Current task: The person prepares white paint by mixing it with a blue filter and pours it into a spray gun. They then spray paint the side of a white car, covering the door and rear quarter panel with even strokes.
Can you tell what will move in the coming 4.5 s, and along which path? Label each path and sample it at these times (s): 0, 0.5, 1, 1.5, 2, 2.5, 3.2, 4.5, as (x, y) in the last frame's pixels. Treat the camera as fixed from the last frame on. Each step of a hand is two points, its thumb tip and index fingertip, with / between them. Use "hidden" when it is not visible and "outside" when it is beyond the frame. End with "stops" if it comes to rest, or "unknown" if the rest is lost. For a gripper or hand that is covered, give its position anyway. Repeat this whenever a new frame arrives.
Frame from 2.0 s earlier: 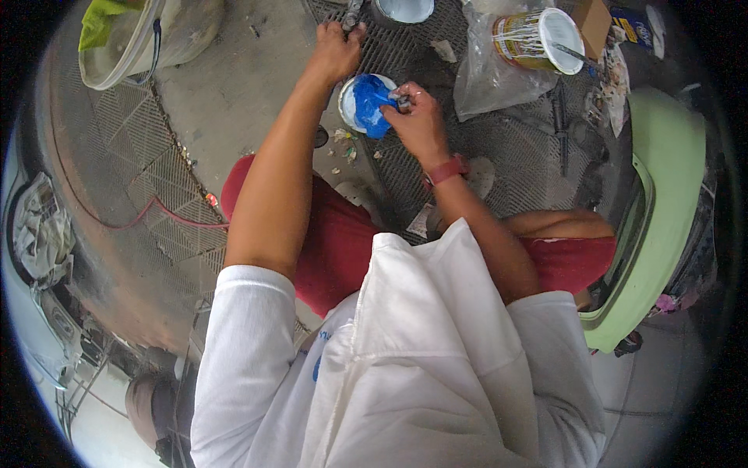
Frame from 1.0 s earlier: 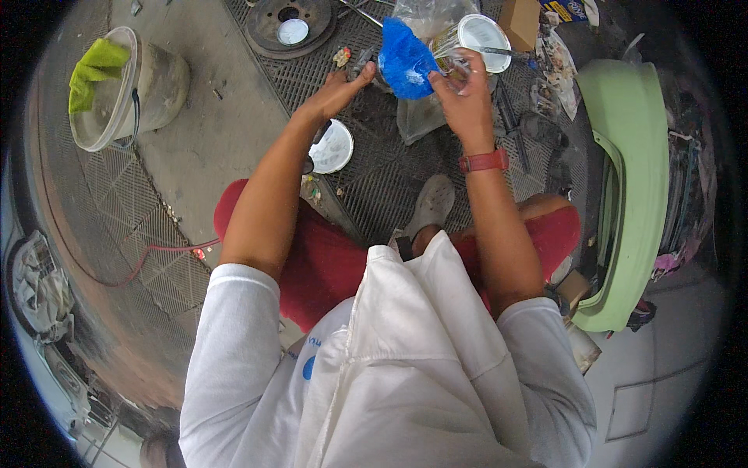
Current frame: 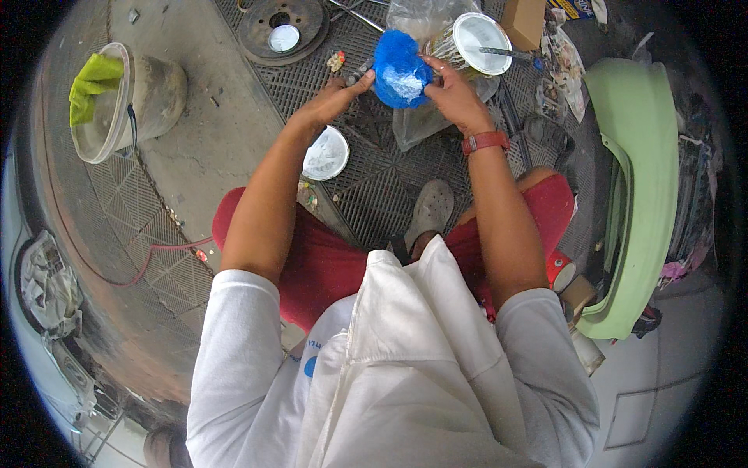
metal stirring stick: (498, 51) (498, 51) (494, 51) (492, 41) (496, 42) (475, 52) (492, 48) (477, 49)
right hand: (423, 86)/(417, 54) (472, 90)/(484, 87) (499, 45)/(505, 59) (489, 37)/(493, 46) (499, 30)/(501, 34) (475, 39)/(475, 44) (489, 34)/(491, 36) (483, 36)/(482, 40)

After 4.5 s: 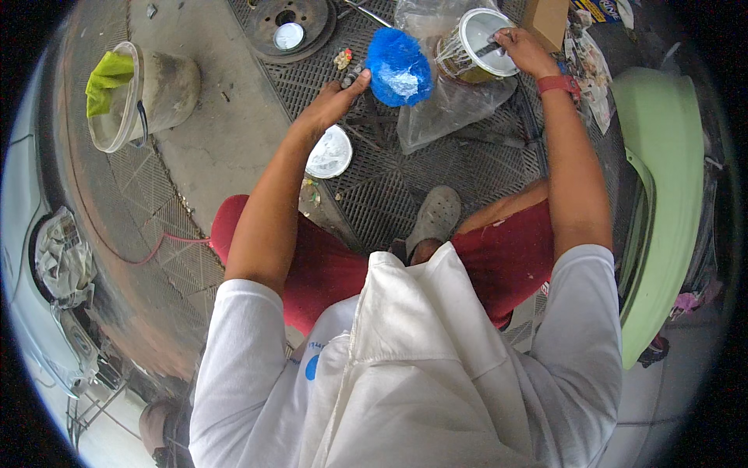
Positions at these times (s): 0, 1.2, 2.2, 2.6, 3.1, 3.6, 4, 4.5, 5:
blue mesh paint filter: (397, 68) (396, 69) (425, 44) (421, 41) (417, 42) (418, 43) (422, 43) (426, 46) (428, 46)
spray gun with metal cup: (356, 74) (356, 75) (388, 54) (383, 52) (382, 53) (384, 54) (387, 53) (392, 55) (393, 55)
yellow-labelled paint can: (477, 47) (480, 47) (489, 32) (473, 27) (465, 29) (464, 33) stops
metal stirring stick: (489, 48) (506, 64) (544, 57) (529, 51) (519, 51) (519, 53) (521, 54) (523, 56) hidden
left hand: (370, 73)/(333, 87) (368, 75)/(333, 86) (400, 54)/(364, 70) (401, 51)/(359, 67) (398, 53)/(358, 70) (401, 53)/(360, 69) (404, 52)/(363, 69) (409, 52)/(370, 70) (411, 53)/(372, 73)
right hand: (495, 34)/(497, 39) (505, 48)/(496, 53) (522, 45)/(553, 43) (508, 39)/(548, 35) (502, 40)/(545, 31) (503, 40)/(547, 34) (504, 41)/(550, 34) stops

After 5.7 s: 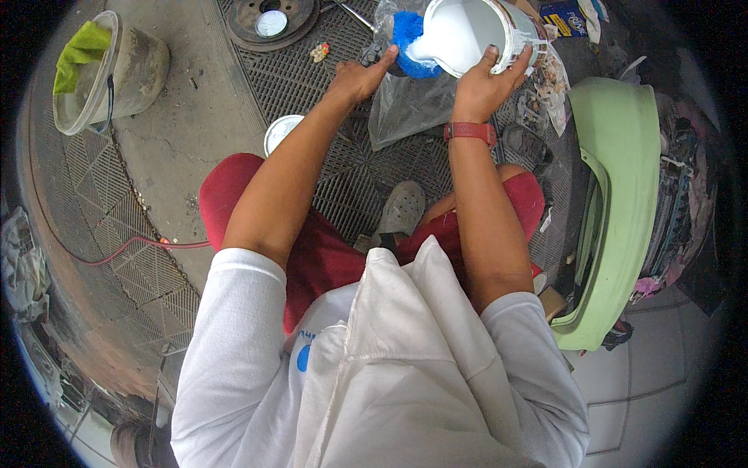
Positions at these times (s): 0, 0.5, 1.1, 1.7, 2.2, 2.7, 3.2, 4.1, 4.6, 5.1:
blue mesh paint filter: (410, 46) (410, 47) (415, 45) (401, 41) (398, 42) (413, 51) (404, 47) (282, 42) (255, 91) (291, 143)
spray gun with metal cup: (376, 51) (377, 52) (377, 51) (361, 48) (356, 51) (374, 50) (363, 48) (256, 70) (234, 113) (213, 108)
yellow-labelled paint can: (477, 35) (478, 36) (481, 38) (463, 47) stops
metal stirring stick: hidden hidden (518, 67) (489, 70) (483, 70) stops
left hand: (397, 51)/(354, 64) (397, 51)/(355, 64) (392, 53)/(359, 62) (373, 47)/(335, 67) (370, 48)/(332, 64) (392, 51)/(347, 67) (377, 47)/(339, 64) (244, 69)/(246, 97) (216, 119)/(228, 134) (197, 120)/(211, 136)
right hand: (489, 50)/(534, 45) (490, 50)/(533, 44) (502, 55)/(530, 59) (479, 59)/(474, 64) (481, 62)/(478, 74) (415, 78)/(396, 24) (416, 69)/(413, 42) (284, 35)/(286, 22) (249, 90)/(254, 73) (295, 155)/(292, 135)

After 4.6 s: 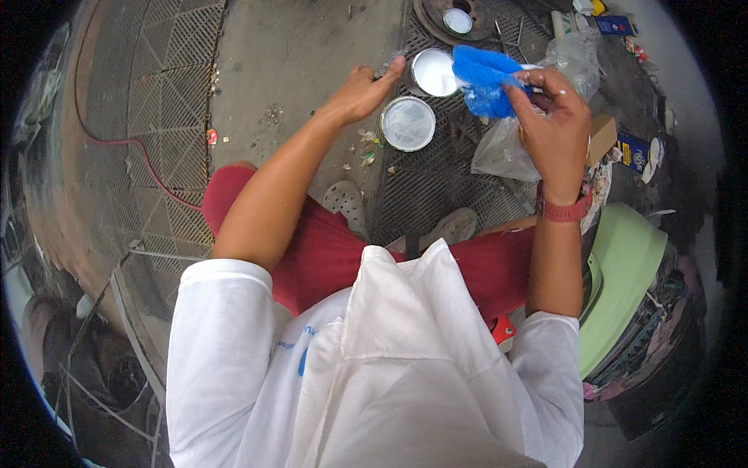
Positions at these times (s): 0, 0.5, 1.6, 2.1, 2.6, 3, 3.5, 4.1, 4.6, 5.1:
blue mesh paint filter: (487, 81) (408, 122) (425, 112) (420, 108) (426, 111) (425, 119) (416, 125) (410, 125) (408, 116) (506, 149)
spray gun with metal cup: (403, 68) (385, 48) (407, 49) (408, 53) (408, 55) (415, 56) (415, 57) (407, 55) (393, 43) (406, 33)
white paint can lid: (408, 123) (408, 123) (408, 123) (408, 123) (408, 123) (408, 123) (408, 123) (402, 125) (401, 114) (498, 147)
left hand: (402, 62)/(369, 78) (382, 48)/(350, 68) (401, 46)/(372, 64) (407, 41)/(374, 57) (406, 40)/(367, 59) (414, 39)/(382, 53) (413, 39)/(376, 55) (403, 44)/(378, 62) (390, 30)/(376, 57) (410, 25)/(384, 46)
right hand: (508, 85)/(515, 78) (409, 134)/(417, 117) (426, 126)/(431, 118) (419, 119)/(426, 115) (420, 131)/(428, 123) (417, 139)/(426, 134) (406, 155)/(416, 141) (413, 144)/(423, 147) (419, 136)/(425, 137) (499, 168)/(496, 169)

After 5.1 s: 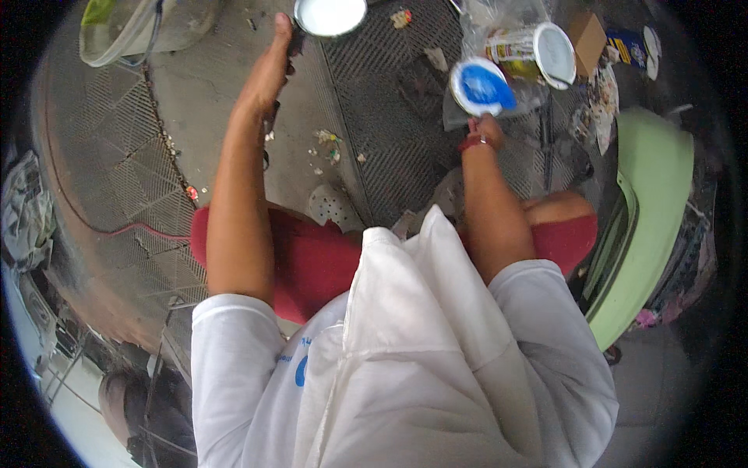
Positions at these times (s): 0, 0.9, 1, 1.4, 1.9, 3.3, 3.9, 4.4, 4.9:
blue mesh paint filter: (486, 87) (502, 95) (506, 97) (529, 112) (529, 112) hidden hidden hidden hidden
spray gun with metal cup: (293, 26) (286, 70) (280, 67) (143, 71) hidden hidden hidden hidden hidden
white paint can lid: (478, 87) (496, 96) (499, 98) (520, 110) (520, 110) hidden hidden hidden hidden
left hand: (278, 23)/(289, 46) (266, 69)/(281, 95) (257, 69)/(271, 91) (67, 114)/(174, 113) unknown
right hand: (484, 111)/(481, 112) outside outside unknown

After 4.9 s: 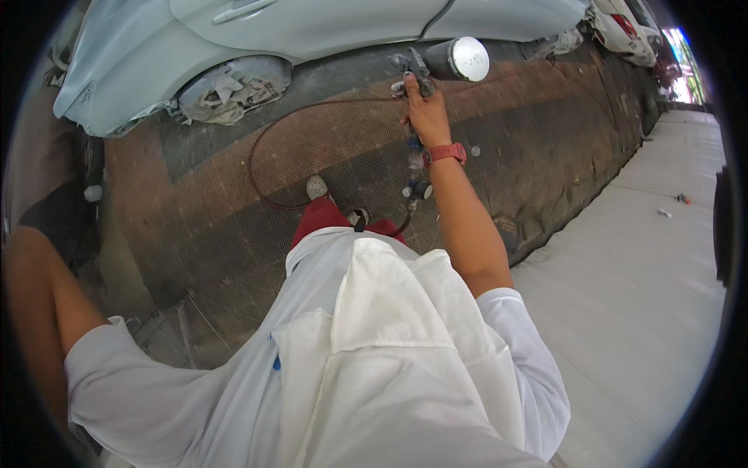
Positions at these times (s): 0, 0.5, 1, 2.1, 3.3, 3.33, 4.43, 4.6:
spray gun with metal cup: (418, 71) (390, 71) (352, 81) (414, 82) (465, 75) (462, 76) (429, 82) (449, 76)
small round spray cup lid: (470, 58) (446, 60) (398, 67) (447, 79) (490, 71) (487, 72) (449, 74) (469, 70)
red air hose: (252, 158) (252, 158) (262, 179) (281, 219) (285, 205) (283, 204) (281, 197) (280, 193)
right hand: (406, 75)/(403, 86) (390, 76)/(389, 90) (356, 82)/(352, 97) (413, 85)/(411, 87) (464, 70)/(462, 75) (461, 72)/(459, 77) (424, 80)/(427, 84) (445, 72)/(448, 78)

